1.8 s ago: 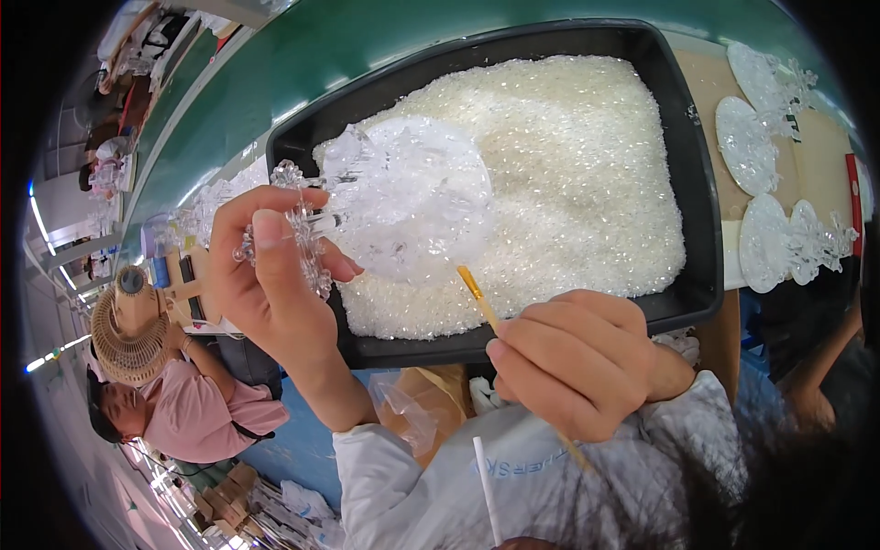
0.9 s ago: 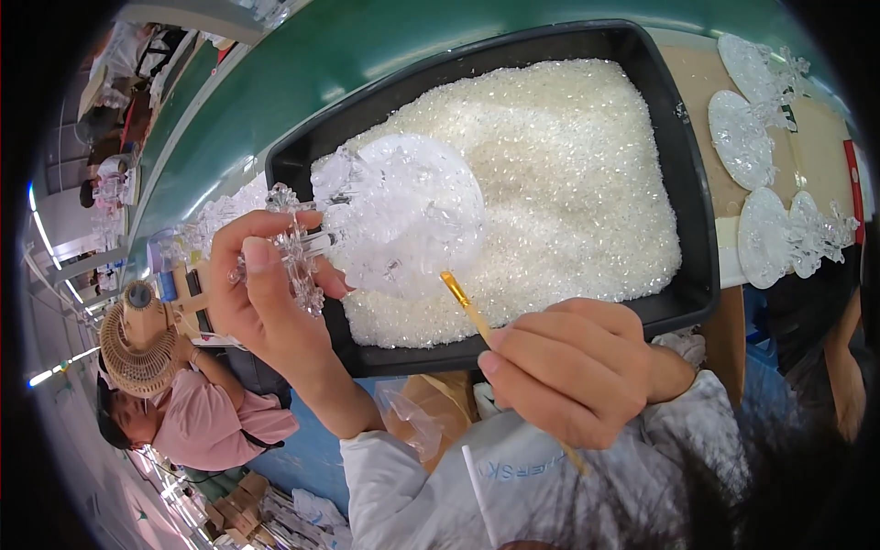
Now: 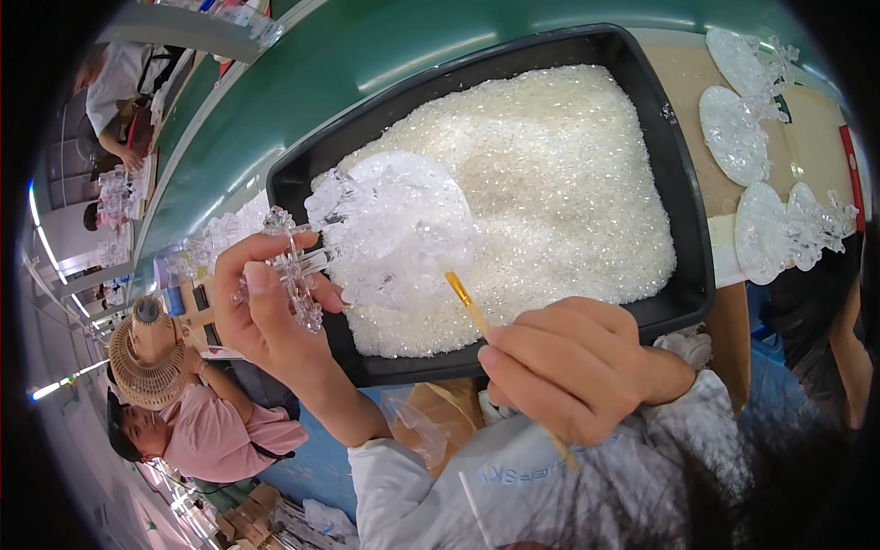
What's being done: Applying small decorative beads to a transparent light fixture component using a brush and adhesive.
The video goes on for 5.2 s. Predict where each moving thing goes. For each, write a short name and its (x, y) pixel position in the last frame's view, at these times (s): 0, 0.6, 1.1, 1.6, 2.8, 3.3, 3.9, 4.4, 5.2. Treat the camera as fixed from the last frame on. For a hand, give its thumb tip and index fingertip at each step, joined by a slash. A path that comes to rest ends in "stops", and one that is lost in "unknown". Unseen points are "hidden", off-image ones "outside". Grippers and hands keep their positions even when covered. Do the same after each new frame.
clear plastic ornament with round white base: (370, 236) (372, 235) (368, 228) (370, 240) (404, 275) (412, 283) stops
small wooden brush with gold ferrule: (500, 355) (498, 366) (519, 363) (553, 331) (531, 359) (539, 361) (535, 364) (534, 361) (547, 361)
left hand: (243, 263)/(274, 238) (240, 264)/(272, 234) (245, 281)/(250, 240) (283, 305)/(272, 254) (384, 294)/(360, 290) (395, 297)/(378, 279) (392, 293)/(373, 279) (392, 291)/(375, 276) (374, 295)/(363, 280)
right hand: (507, 364)/(504, 348) (493, 385)/(498, 364) (517, 382)/(518, 374) (552, 351)/(561, 345) (527, 358)/(525, 360) (522, 363)/(522, 361) (525, 363)/(519, 366) (519, 370)/(514, 365) (525, 363)/(526, 360)

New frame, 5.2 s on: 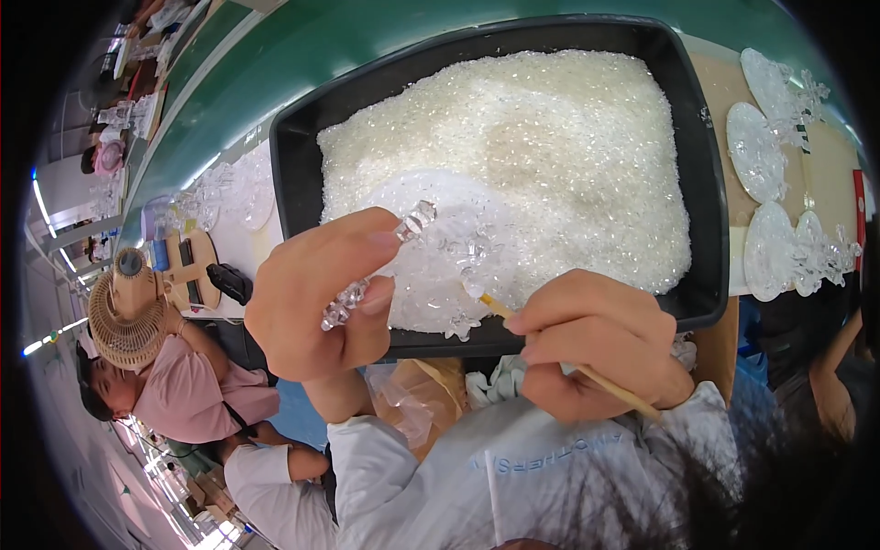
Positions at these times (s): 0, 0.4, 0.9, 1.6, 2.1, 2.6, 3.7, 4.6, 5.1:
clear plastic ornament with round white base: (428, 252) (422, 249) (424, 249) (419, 255) (410, 264) (404, 268) (425, 277) (448, 296) (438, 308)
small wooden brush with gold ferrule: (558, 351) (557, 350) (557, 360) (562, 344) (536, 327) (543, 316) (547, 317) (592, 333) (589, 350)
left hand: (380, 259)/(371, 240) (359, 267)/(354, 247) (354, 268)/(346, 246) (362, 276)/(337, 213) (374, 249)/(358, 198) (362, 211)/(350, 168) (375, 214)/(369, 169) (412, 382)/(437, 402) (415, 384)/(439, 402)
right hand: (533, 350)/(538, 347) (530, 351)/(529, 349) (525, 361)/(535, 352) (535, 325)/(522, 314) (530, 319)/(517, 308) (535, 307)/(523, 296) (544, 311)/(535, 305) (573, 364)/(583, 340) (570, 375)/(581, 347)

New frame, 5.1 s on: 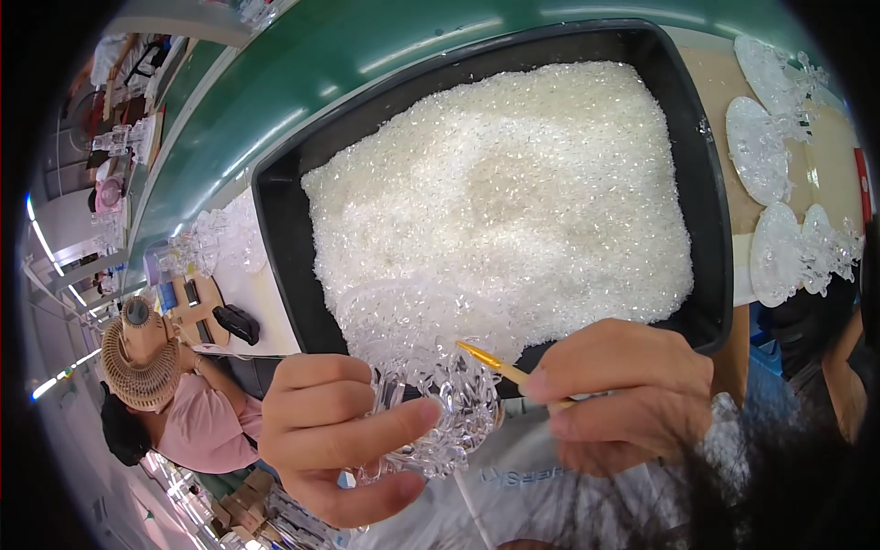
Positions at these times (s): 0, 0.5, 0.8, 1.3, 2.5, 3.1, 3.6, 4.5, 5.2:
clear plastic ornament with round white base: (424, 368) (410, 390) (419, 355) (410, 363) (420, 366) (418, 370) (394, 336) (350, 340) (352, 348)
small wooden brush with gold ferrule: (571, 401) (568, 424) (562, 394) (595, 394) (562, 400) (572, 405) (605, 392) (501, 383) (587, 474)
left hand: (409, 435)/(425, 459) (400, 448)/(416, 476) (407, 437)/(408, 434) (382, 477)/(379, 427) (396, 482)/(385, 434) (397, 484)/(389, 440) (335, 399)/(313, 331) (291, 341)/(257, 270) (312, 393)/(281, 351)
right hand: (554, 422)/(560, 403) (547, 431)/(552, 414) (533, 423)/(542, 402) (564, 389)/(571, 387) (535, 402)/(541, 402) (545, 411)/(550, 405) (569, 415)/(599, 417) (484, 362)/(465, 365) (579, 487)/(621, 479)

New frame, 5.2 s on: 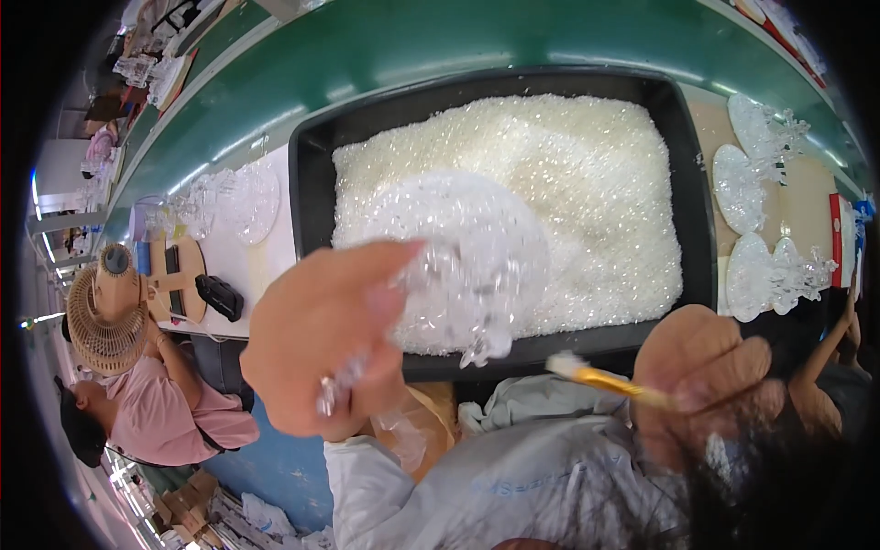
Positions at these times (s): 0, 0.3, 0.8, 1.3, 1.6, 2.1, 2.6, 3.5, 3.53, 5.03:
clear plastic ornament with round white base: (443, 275) (461, 331) (462, 349) (471, 343) (467, 331) (421, 258) (431, 269) (444, 279) (445, 278) (457, 273)
small wooden brush with gold ferrule: (653, 397) (663, 354) (629, 364) (631, 358) (645, 371) (624, 364) (601, 355) (557, 387) (570, 388) (602, 366)
left hand: (379, 326)/(352, 274) (432, 436)/(444, 396) (431, 473)/(452, 380) (441, 462)/(475, 369) (460, 428)/(459, 396) (317, 256)/(297, 194) (362, 256)/(345, 223) (363, 270)/(350, 237) (359, 269)/(347, 237) (376, 280)/(351, 236)
right hand: (646, 413)/(684, 392) (651, 402)/(681, 376) (598, 405)/(631, 382) (600, 394)/(629, 378) (613, 394)/(650, 385) (606, 387)/(653, 395) (577, 360)/(607, 348) (531, 395)/(538, 371) (538, 396)/(547, 376) (561, 373)/(588, 356)

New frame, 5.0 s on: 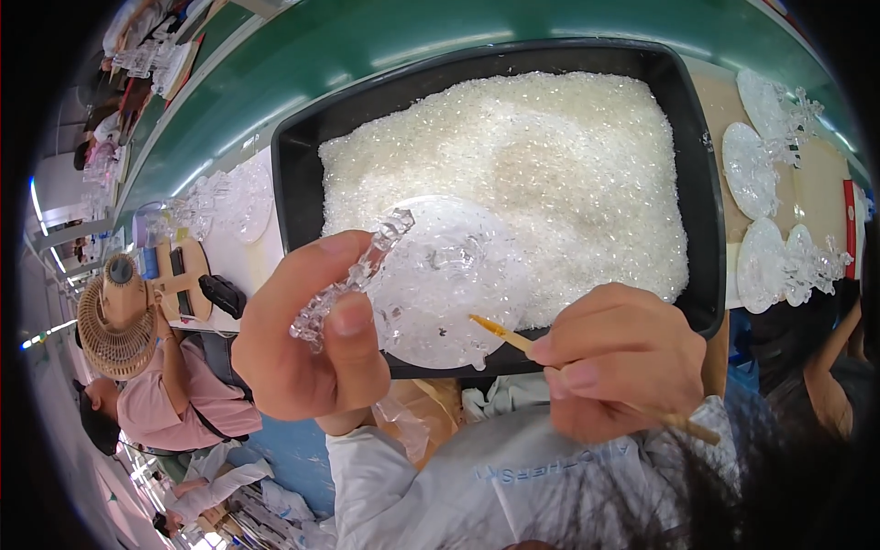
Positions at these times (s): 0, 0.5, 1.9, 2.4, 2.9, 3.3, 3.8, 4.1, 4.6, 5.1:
clear plastic ornament with round white base: (424, 279) (420, 281) (423, 291) (433, 289) (417, 282) (410, 282) (403, 283) (404, 288) (396, 300) (414, 338)
small wooden brush with gold ferrule: (584, 375) (554, 381) (549, 403) (581, 389) (566, 399) (590, 389) (576, 386) (575, 386) (627, 380) (619, 381)
left hand: (338, 293)/(313, 249) (340, 301)/(315, 255) (355, 347)/(344, 329) (374, 337)/(358, 318) (309, 326)/(280, 268) (258, 323)/(243, 264) (233, 354)/(218, 296) (237, 365)/(213, 308) (275, 396)/(238, 323) (336, 412)/(299, 386)
right hand: (543, 379)/(565, 367) (522, 399)/(535, 383) (540, 417)/(547, 411) (553, 411)/(568, 403) (551, 394)/(561, 396) (559, 382)/(586, 387) (558, 403)/(585, 389) (565, 395)/(577, 385) (575, 395)/(625, 401) (581, 389)/(608, 378)

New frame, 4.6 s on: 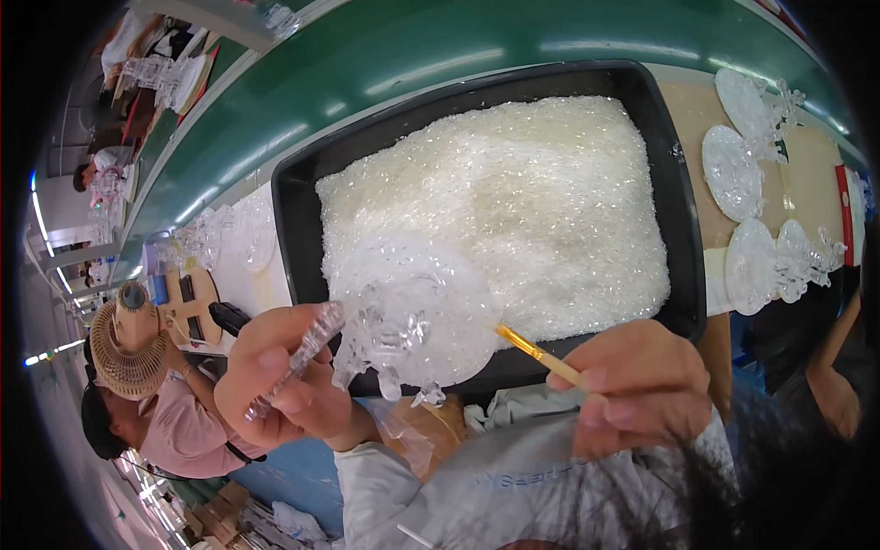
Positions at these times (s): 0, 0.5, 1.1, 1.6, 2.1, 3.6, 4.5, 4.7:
clear plastic ornament with round white base: (388, 323) (399, 357) (400, 301) (411, 301) (413, 301) (297, 28) (334, 44) (334, 44)
small wooden brush with gold ferrule: (602, 393) (596, 394) (553, 404) (510, 383) (518, 388) (563, 391) (575, 416) (593, 405)
left hand: (282, 407)/(250, 344) (336, 422)/(303, 398) (312, 317)/(295, 285) (336, 318)/(299, 263) (337, 313)/(316, 287) (238, 29)/(244, 32) (212, 221)/(174, 225) (214, 224)/(196, 231)
right hand: (556, 408)/(597, 413) (560, 402)/(584, 391) (537, 412)/(549, 418) (505, 373)/(492, 380) (495, 380)/(492, 380) (532, 393)/(542, 384) (552, 398)/(556, 415) (570, 385)/(574, 404)

